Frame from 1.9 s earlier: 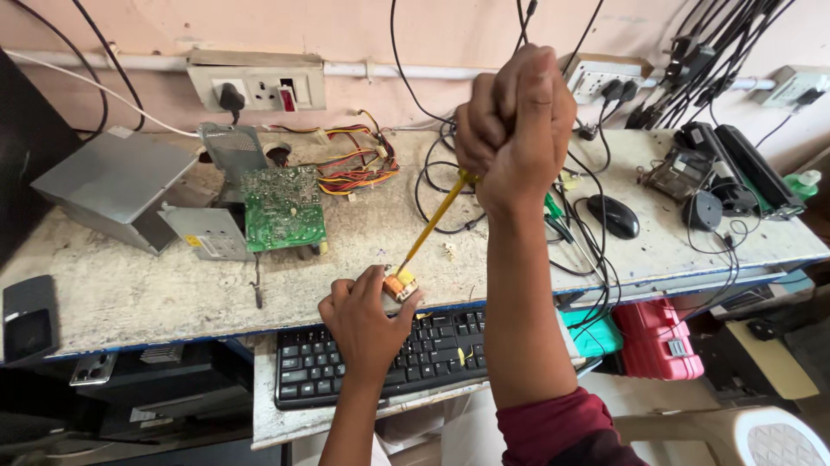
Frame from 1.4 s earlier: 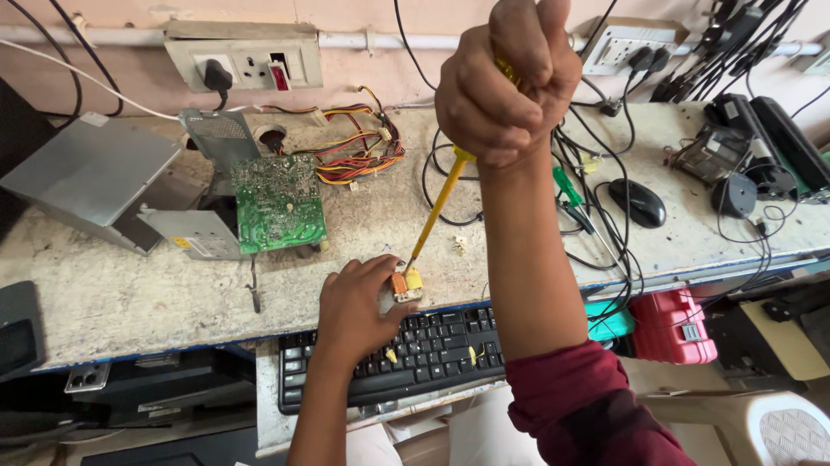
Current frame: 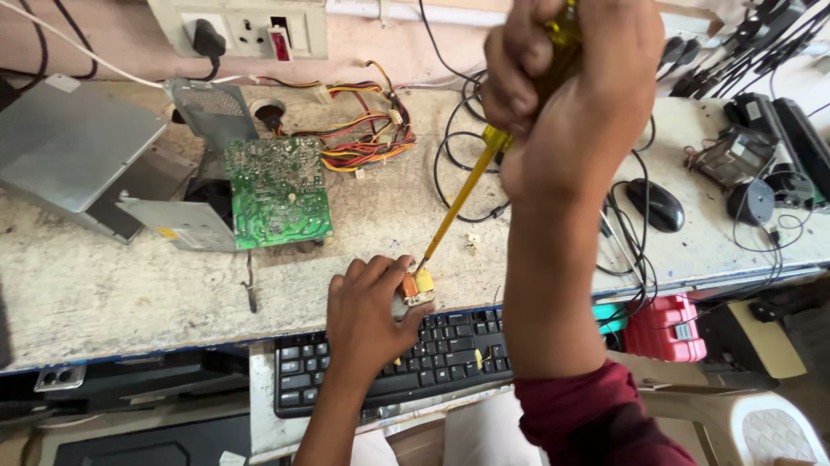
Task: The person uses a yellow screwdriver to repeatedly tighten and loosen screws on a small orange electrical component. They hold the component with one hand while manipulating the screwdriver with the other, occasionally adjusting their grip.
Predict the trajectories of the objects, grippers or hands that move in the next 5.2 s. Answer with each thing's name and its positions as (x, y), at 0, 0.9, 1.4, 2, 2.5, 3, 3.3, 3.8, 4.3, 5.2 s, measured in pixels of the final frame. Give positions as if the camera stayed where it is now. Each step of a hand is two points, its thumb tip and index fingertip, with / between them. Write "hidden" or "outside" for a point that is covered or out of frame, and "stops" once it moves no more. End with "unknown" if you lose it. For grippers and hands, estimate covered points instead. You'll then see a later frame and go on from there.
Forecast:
long yellow screwdriver: (482, 160) (510, 185) (563, 178) (517, 188) (533, 235) (557, 219) (515, 214) (525, 185) (482, 189) (428, 124)
small orange and yellow transformer: (416, 286) (422, 287) (419, 281) (420, 284) (430, 296) (430, 295) (429, 292) (432, 291) (422, 281) (425, 286)
right hand: outside/(563, 53) (763, 43)/(644, 91) outside/(751, 65) (728, 30)/(631, 100) (754, 168)/(658, 211) (772, 127)/(675, 169) (742, 25)/(642, 89) outside/(639, 70) outside/(571, 71) outside/(445, 9)

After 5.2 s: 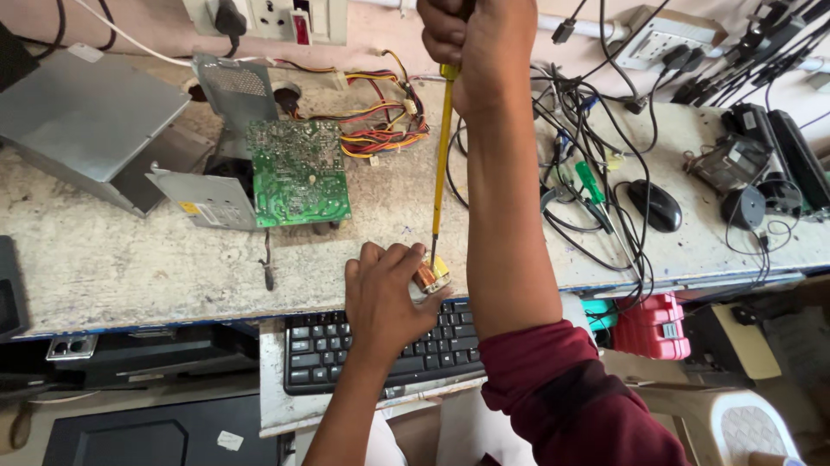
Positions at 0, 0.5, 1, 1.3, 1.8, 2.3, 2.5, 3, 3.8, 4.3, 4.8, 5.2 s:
long yellow screwdriver: (446, 114) (528, 132) (451, 92) (518, 146) (463, 134) (536, 138) (572, 165) (531, 186) (507, 177) (535, 164) (589, 195) (630, 219)
small orange and yellow transformer: (431, 274) (424, 266) (425, 268) (426, 270) (430, 277) (429, 273) (424, 264) (417, 260) (427, 268) (435, 252) (426, 260) (425, 268)
left hand: (446, 295)/(422, 249) (438, 287)/(417, 242) (436, 291)/(420, 243) (440, 292)/(419, 247) (441, 300)/(422, 253) (442, 295)/(422, 249) (438, 288)/(418, 240) (435, 281)/(412, 237) (441, 291)/(420, 245) (454, 271)/(427, 232) (445, 272)/(415, 235) (440, 281)/(420, 259)
right hand: outside/(471, 2) outside/(628, 28) outside outside/(590, 28) outside/(499, 29) (674, 8)/(644, 54) (760, 45)/(709, 98) (696, 51)/(618, 87) (686, 16)/(646, 80) (592, 72)/(565, 127) unknown

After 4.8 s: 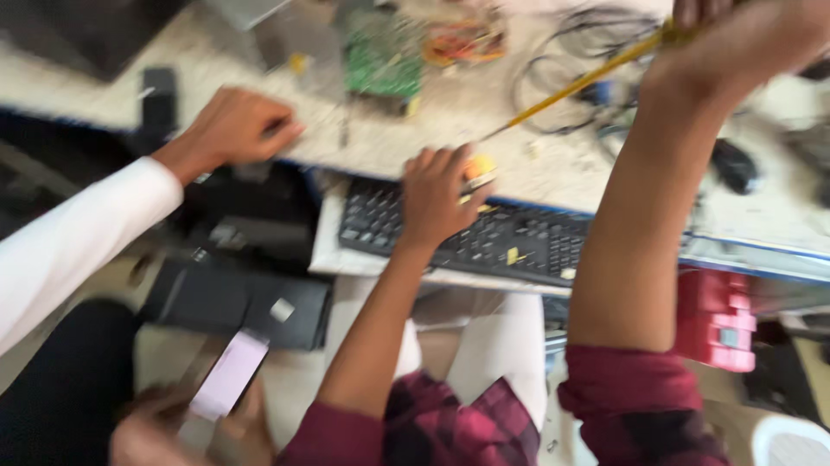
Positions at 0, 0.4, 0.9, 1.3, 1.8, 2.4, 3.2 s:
long yellow screwdriver: (647, 116) (688, 148) (539, 122) (523, 124) stops
left hand: (491, 187)/(470, 145) (485, 194)/(470, 165) (484, 197)/(466, 179) (482, 200)/(468, 161) (483, 202)/(472, 161) (486, 195)/(464, 157) (471, 179)/(459, 151)

